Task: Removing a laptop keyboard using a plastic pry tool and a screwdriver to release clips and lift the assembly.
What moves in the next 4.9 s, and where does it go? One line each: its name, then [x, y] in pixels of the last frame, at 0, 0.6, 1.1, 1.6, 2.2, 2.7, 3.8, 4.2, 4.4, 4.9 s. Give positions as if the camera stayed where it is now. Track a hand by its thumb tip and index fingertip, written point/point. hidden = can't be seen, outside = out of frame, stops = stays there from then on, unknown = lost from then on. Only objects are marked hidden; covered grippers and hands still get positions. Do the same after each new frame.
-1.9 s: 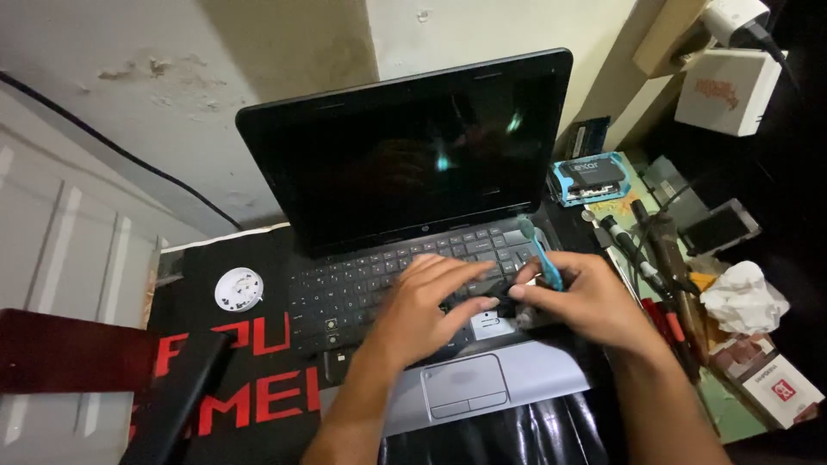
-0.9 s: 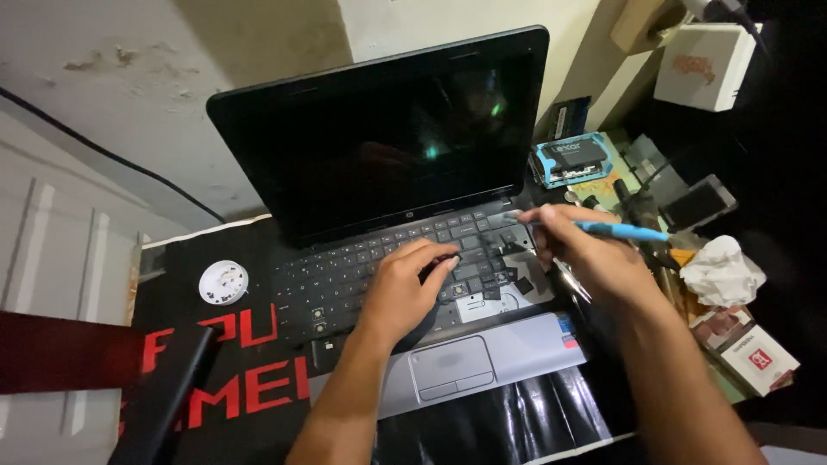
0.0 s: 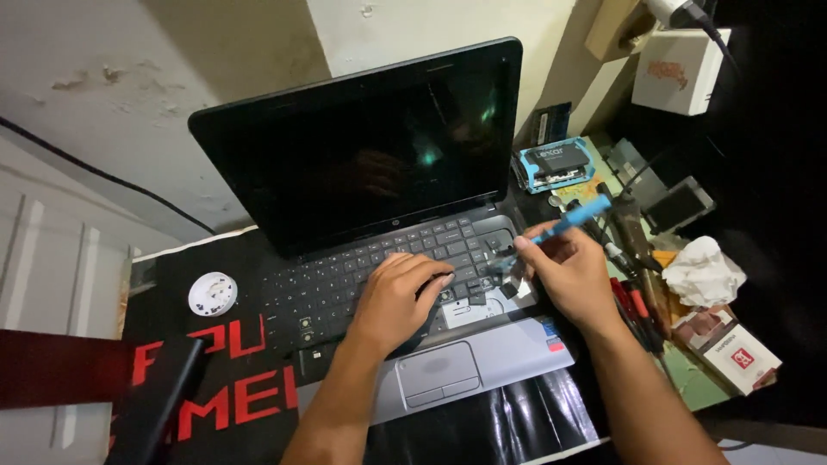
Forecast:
blue toothbrush: [549, 232] [544, 231] [529, 240] [544, 231] [556, 223] [538, 233] [546, 235] [543, 234] [546, 232] [534, 239]
right hand: [520, 242]/[528, 238] [525, 242]/[540, 213] [506, 256]/[522, 220] [518, 245]/[537, 210] [530, 236]/[549, 206] [513, 252]/[529, 218] [523, 252]/[546, 202] [520, 255]/[542, 197] [527, 248]/[551, 194] [511, 260]/[537, 200]

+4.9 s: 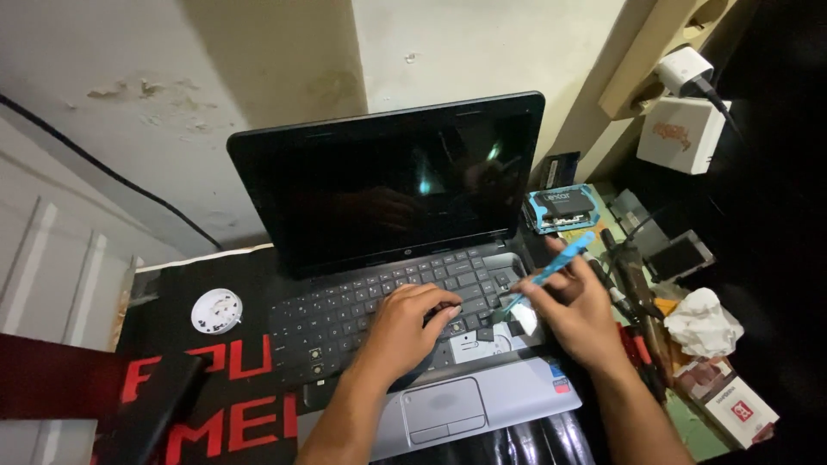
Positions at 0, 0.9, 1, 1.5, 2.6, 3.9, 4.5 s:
blue toothbrush: [544, 275] [572, 266] [584, 263] [528, 220] [501, 255] [502, 251] [515, 245]
small black keycap: hidden hidden hidden [427, 269] [436, 285] stops
left hand: [453, 309]/[461, 303] [454, 310]/[462, 303] [456, 307]/[462, 299] [433, 281]/[431, 261] [445, 291]/[440, 277] [443, 289]/[433, 277] [443, 291]/[434, 278]
right hand: [521, 294]/[548, 238] [543, 275]/[568, 242] [558, 268]/[568, 252] [516, 220]/[509, 212] [487, 251]/[486, 250] [486, 248]/[488, 245] [500, 238]/[500, 238]

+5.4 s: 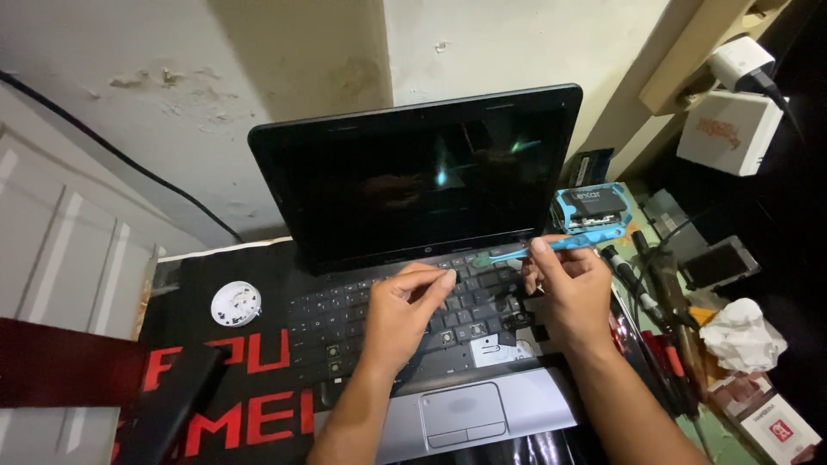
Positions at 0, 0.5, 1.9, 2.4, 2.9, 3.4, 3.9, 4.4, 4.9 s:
blue toothbrush: [549, 247] [549, 251] [539, 253] [522, 260] [530, 257] [526, 257] [548, 249] [545, 253] [531, 258]
left hand: [453, 280]/[453, 275] [465, 291]/[453, 279] [463, 292]/[450, 284] [466, 294]/[454, 286] [465, 291]/[452, 285] [465, 291]/[453, 284] [459, 281]/[450, 268] [458, 282]/[445, 274] [466, 294]/[450, 286]
right hand: [537, 245]/[536, 244] [535, 249]/[533, 247] [525, 247]/[524, 245] [506, 254]/[507, 254] [516, 250]/[515, 250] [512, 251]/[512, 251] [534, 242]/[533, 243] [532, 247]/[531, 247] [520, 251]/[519, 250]

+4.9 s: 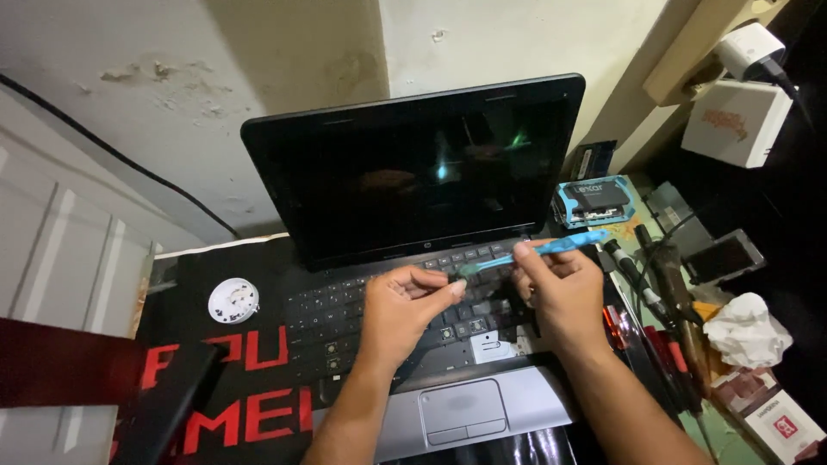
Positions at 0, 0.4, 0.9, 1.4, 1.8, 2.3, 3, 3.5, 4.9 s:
blue toothbrush: [531, 253] [527, 253] [542, 247] [541, 249] [529, 264] [546, 250] [501, 295] [452, 323] [461, 327]
small black keycap: [454, 278] [452, 278] [451, 275] [459, 277] [460, 284] [460, 285] [431, 258] [461, 273] hidden
left hand: [466, 291]/[449, 283] [463, 290]/[446, 283] [464, 288]/[446, 281] [455, 283]/[450, 275] [460, 286]/[456, 276] [459, 288]/[455, 278] [426, 263]/[426, 254] [451, 275]/[456, 271] [502, 340]/[505, 324]
right hand: [520, 246]/[519, 246] [516, 247]/[516, 246] [525, 241]/[525, 240] [534, 245]/[528, 245] [515, 266]/[516, 262] [533, 250]/[532, 249] [491, 320]/[494, 301] [453, 335]/[453, 315] [521, 311]/[522, 311]

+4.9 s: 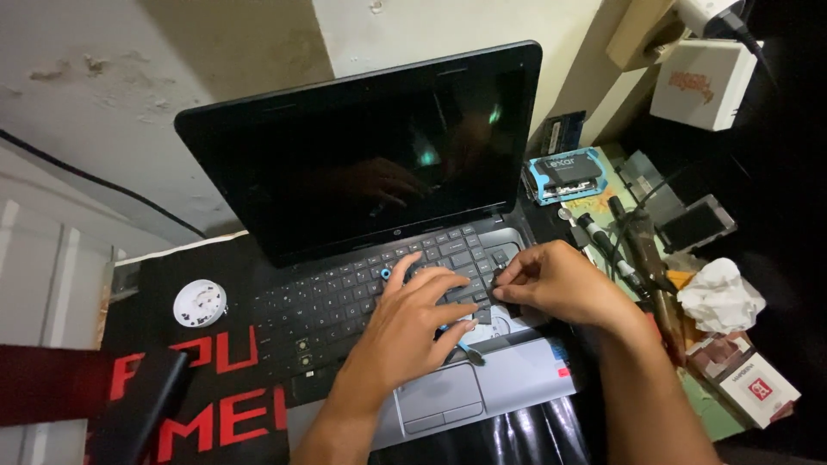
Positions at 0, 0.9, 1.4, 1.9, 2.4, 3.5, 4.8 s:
left hand: [474, 327]/[477, 311] [472, 324]/[478, 309] [472, 316]/[471, 307] [469, 314]/[470, 305] [468, 313]/[470, 304] [468, 306]/[468, 301] [466, 304]/[466, 299]
right hand: [495, 295]/[497, 295] [490, 269]/[519, 307] [479, 283]/[504, 309] [479, 293]/[497, 302] [479, 291]/[498, 301] [478, 288]/[495, 296] [477, 286]/[494, 292]

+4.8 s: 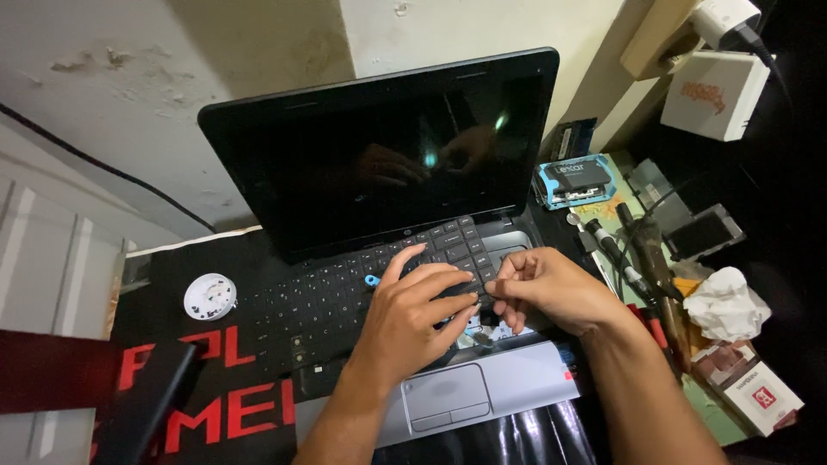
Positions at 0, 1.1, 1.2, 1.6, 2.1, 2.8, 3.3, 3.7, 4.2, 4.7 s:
blue toothbrush: [430, 313] [432, 311] [433, 308] [435, 304] [459, 333] [479, 375] [482, 356] stops
black laptop keyboard: [370, 294] [373, 293] [374, 293] [379, 291] [386, 289] [389, 287] [363, 293] [323, 260] [320, 233] [323, 238]
left hand: [477, 305]/[477, 300] [483, 304]/[472, 295] [481, 302]/[472, 294] [481, 347]/[466, 321] [515, 366]/[483, 351] [533, 372]/[496, 361] [478, 323]/[463, 305] [444, 266]/[442, 276] [434, 282]/[427, 313] [436, 281]/[428, 322]
right hand: [487, 288]/[503, 294] [487, 283]/[508, 289] [488, 280]/[506, 289] [490, 269]/[507, 278] [490, 267]/[509, 279] [493, 272]/[515, 282] [502, 270]/[522, 281] [473, 268]/[480, 281] [472, 267]/[476, 283] [483, 266]/[486, 293]

